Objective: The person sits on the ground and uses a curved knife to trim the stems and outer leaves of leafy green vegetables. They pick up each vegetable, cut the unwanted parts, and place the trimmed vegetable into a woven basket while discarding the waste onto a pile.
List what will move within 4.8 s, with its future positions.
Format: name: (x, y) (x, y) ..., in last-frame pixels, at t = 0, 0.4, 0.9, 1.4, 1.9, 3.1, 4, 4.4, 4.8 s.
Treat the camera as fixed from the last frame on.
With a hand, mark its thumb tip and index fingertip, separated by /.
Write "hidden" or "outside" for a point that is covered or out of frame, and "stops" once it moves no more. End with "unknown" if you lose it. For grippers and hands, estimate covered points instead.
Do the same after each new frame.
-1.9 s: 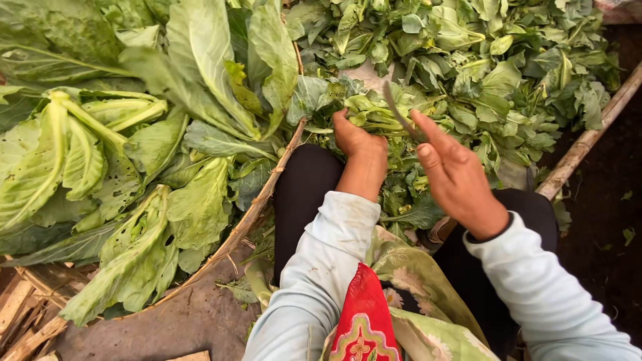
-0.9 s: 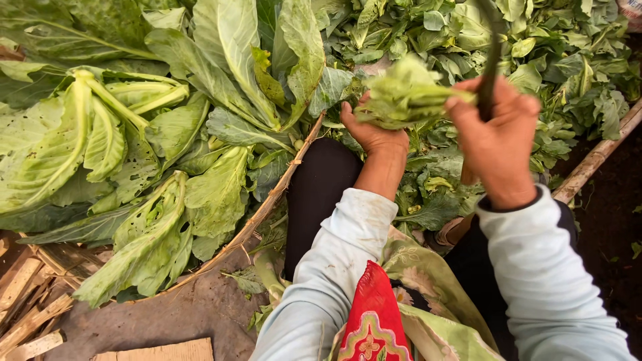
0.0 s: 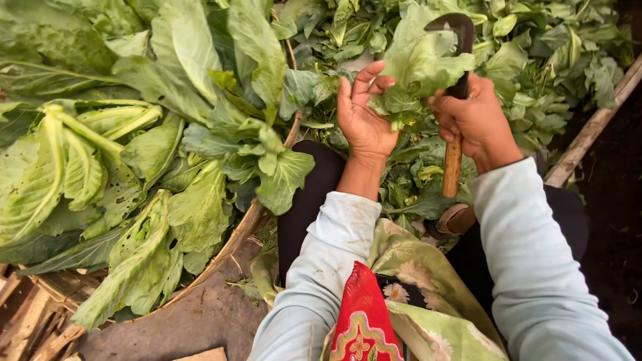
curved knife with wooden handle: (457, 92) (460, 93) (406, 70) (315, 31) (318, 53) (299, 48) (398, 105) (437, 101) (474, 97)
large long-leaved green vegetable: (211, 65) (211, 65) (211, 65) (212, 65) (240, 62) (203, 92) (213, 68) stops
left hand: (344, 79)/(379, 67) (413, 101)/(410, 90) (393, 99)/(393, 96) (371, 176)/(372, 178) (222, 75)/(227, 79) (240, 185)/(258, 161) (337, 178)/(351, 162) (448, 129)/(466, 114) (421, 114)/(425, 108)
right hand: (428, 101)/(442, 101) (453, 110)/(447, 103) (273, 116)/(264, 48) (271, 15)/outside (283, 46)/(286, 20) (277, 52)/(240, 13) (385, 112)/(386, 101) (437, 121)/(439, 109) (503, 89)/(534, 86)

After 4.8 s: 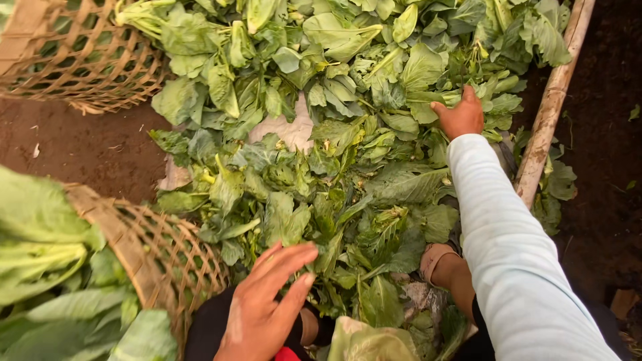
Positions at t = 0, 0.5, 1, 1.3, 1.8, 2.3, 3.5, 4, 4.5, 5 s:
curved knife with wooden handle: (403, 125) (445, 92) (426, 77) (444, 73) (425, 191) (401, 221) (335, 260) (351, 266) (396, 260) (440, 304)
broad-leaved pale green vegetable: hidden (481, 95) (474, 95) (435, 74) (358, 214) (340, 267) outside (362, 346) (363, 343) (343, 351)
left hand: (308, 277)/(317, 251) (298, 270)/(309, 248) (298, 282)/(307, 257) (301, 280)/(312, 257) (311, 223)/(272, 184) (327, 233)/(297, 201) (368, 332)/(362, 289) (371, 303)/(338, 250) (276, 262)/(235, 225) (343, 326)/(314, 274)
right hand: (432, 103)/(466, 86) (422, 108)/(443, 101) (414, 86)/(427, 81) (429, 76)/(437, 82) (398, 170)/(401, 171) (384, 229)/(386, 211) (356, 283)/(358, 270) (339, 319)/(343, 249) (387, 303)/(372, 263) (383, 247)/(392, 252)

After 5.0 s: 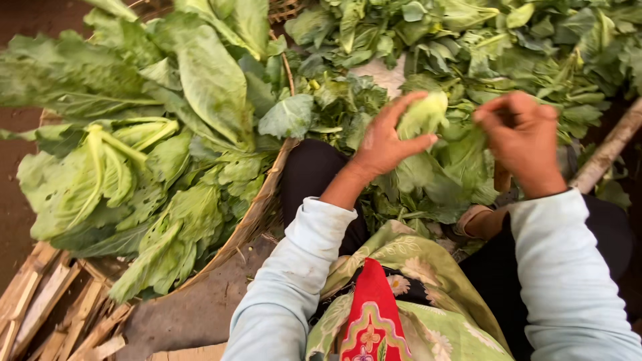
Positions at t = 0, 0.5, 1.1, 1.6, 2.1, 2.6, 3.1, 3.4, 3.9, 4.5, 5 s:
curved knife with wooden handle: (502, 165) (496, 93) (441, 166) (451, 127) (400, 128) (380, 149) (493, 152) (457, 163) (464, 170) (505, 115) (443, 149)
broad-leaved pale green vegetable: (431, 145) (137, 79) (166, 154) stops
small pale-stemmed green shoot: hidden hidden hidden (414, 97) (382, 151) (392, 147) (169, 168) hidden hidden hidden hidden
left hand: (433, 138)/(427, 96) (201, 110)/(187, 65) (196, 131)/(188, 85) (396, 108)/(363, 77) (406, 159)/(392, 134) (405, 172)/(398, 139) (227, 143)/(183, 127) (218, 210)/(191, 178) (139, 209)/(148, 211) (420, 94)/(417, 105) (425, 100)/(422, 105)
right hand: (474, 111)/(479, 115) (491, 109)/(490, 110) (429, 176)/(435, 177) (416, 134)/(427, 115) (421, 157)/(407, 114) (399, 174)/(392, 138) (484, 83)/(478, 88) (452, 90)/(451, 87) (474, 153)/(480, 148) (490, 111)/(492, 111) (449, 122)/(454, 119)

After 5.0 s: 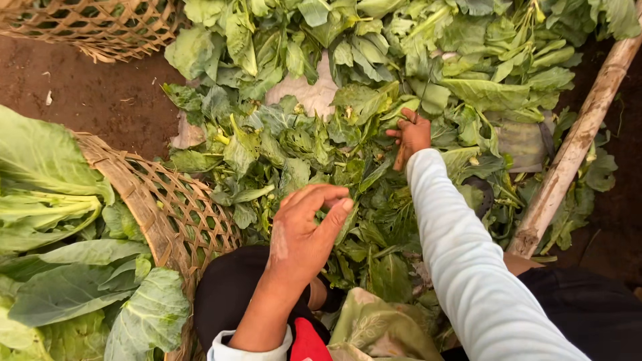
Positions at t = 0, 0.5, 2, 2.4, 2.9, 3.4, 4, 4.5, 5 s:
curved knife with wooden handle: (401, 152) (412, 111) (371, 213) (422, 217) (353, 240) (376, 215) (425, 225) (495, 238) (456, 267)
slender green shoot with drooping leaves: (401, 110) (328, 160) (323, 178) (344, 244) (352, 270) (333, 282) (265, 211) (275, 335) outside
narrow light green leafy shoot: hidden hidden hidden hidden hidden hidden (325, 220) (371, 233) outside
left hand: (347, 201)/(348, 193) (338, 157)/(277, 127) (338, 175)/(305, 127) (349, 219)/(360, 176) (373, 248)/(386, 207) (366, 274)/(364, 251) (240, 202)/(224, 174) (239, 329)/(253, 277) outside
right hand: (400, 120)/(405, 111) (349, 151)/(344, 139) (339, 231)/(326, 218) (396, 235)/(383, 219) (396, 262)/(362, 229) (389, 234)/(382, 231) (334, 218)/(338, 210) (425, 240)/(429, 224) (392, 278)/(393, 270)

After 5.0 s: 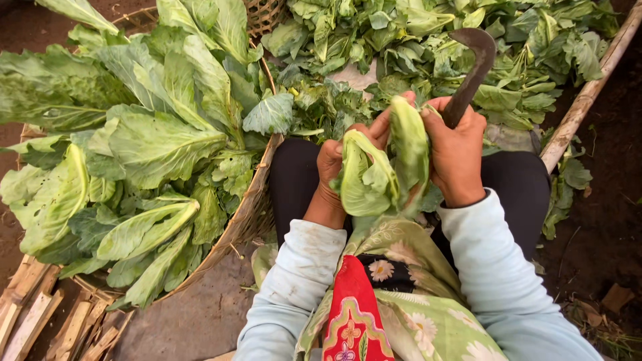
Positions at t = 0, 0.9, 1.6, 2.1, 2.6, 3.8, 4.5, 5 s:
curved knife with wooden handle: (463, 92) (399, 152) (362, 175) (450, 75) (514, 53) hidden (433, 40) (406, 101)
slender green shoot with drooping leaves: (366, 175) (357, 193) (361, 217) (108, 138) (187, 166) hidden hidden hidden
narrow light green leafy shoot: (409, 145) (379, 174) (394, 201) (60, 113) (156, 144) hidden (169, 148) (169, 148)
gray-green leafy stalk: hidden hidden hidden hidden hidden (407, 48) (395, 41) (357, 95)
left hand: (341, 151)/(371, 147) (367, 163)/(373, 157) (354, 173)/(387, 156) (132, 143)/(96, 134) (158, 157)/(134, 129) (362, 86)/(363, 80) (353, 88)/(350, 79) (331, 59)/(345, 65)
right hand: (425, 107)/(426, 106) (385, 158)/(378, 137) (384, 163)/(362, 152) (429, 91)/(430, 54) (489, 44)/(489, 36) (395, 64)/(427, 45) (427, 65)/(424, 61) (403, 122)/(391, 91)

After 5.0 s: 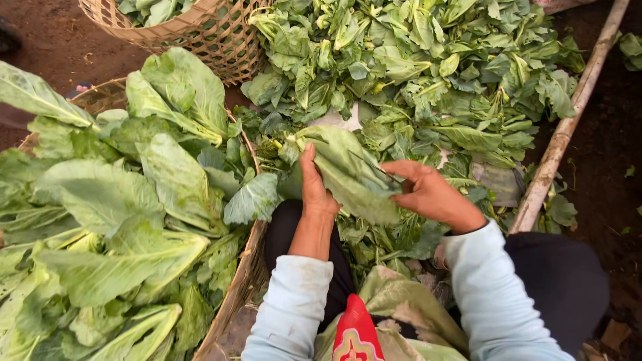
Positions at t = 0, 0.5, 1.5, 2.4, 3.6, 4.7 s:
curved knife with wooden handle: (391, 176) (365, 129) hidden hidden (437, 131) (469, 127)
gray-green leafy stalk: (341, 170) (341, 172) (348, 198) (352, 182) hidden hidden
left hand: (312, 140)/(327, 136) (393, 172)/(365, 146) (389, 196)/(391, 177) (403, 209)/(386, 179) unknown
right hand: (390, 197)/(375, 168) (397, 156)/(388, 120) (386, 168)/(399, 174) (386, 178)/(392, 180) (418, 126)/(414, 126) (462, 143)/(465, 132)

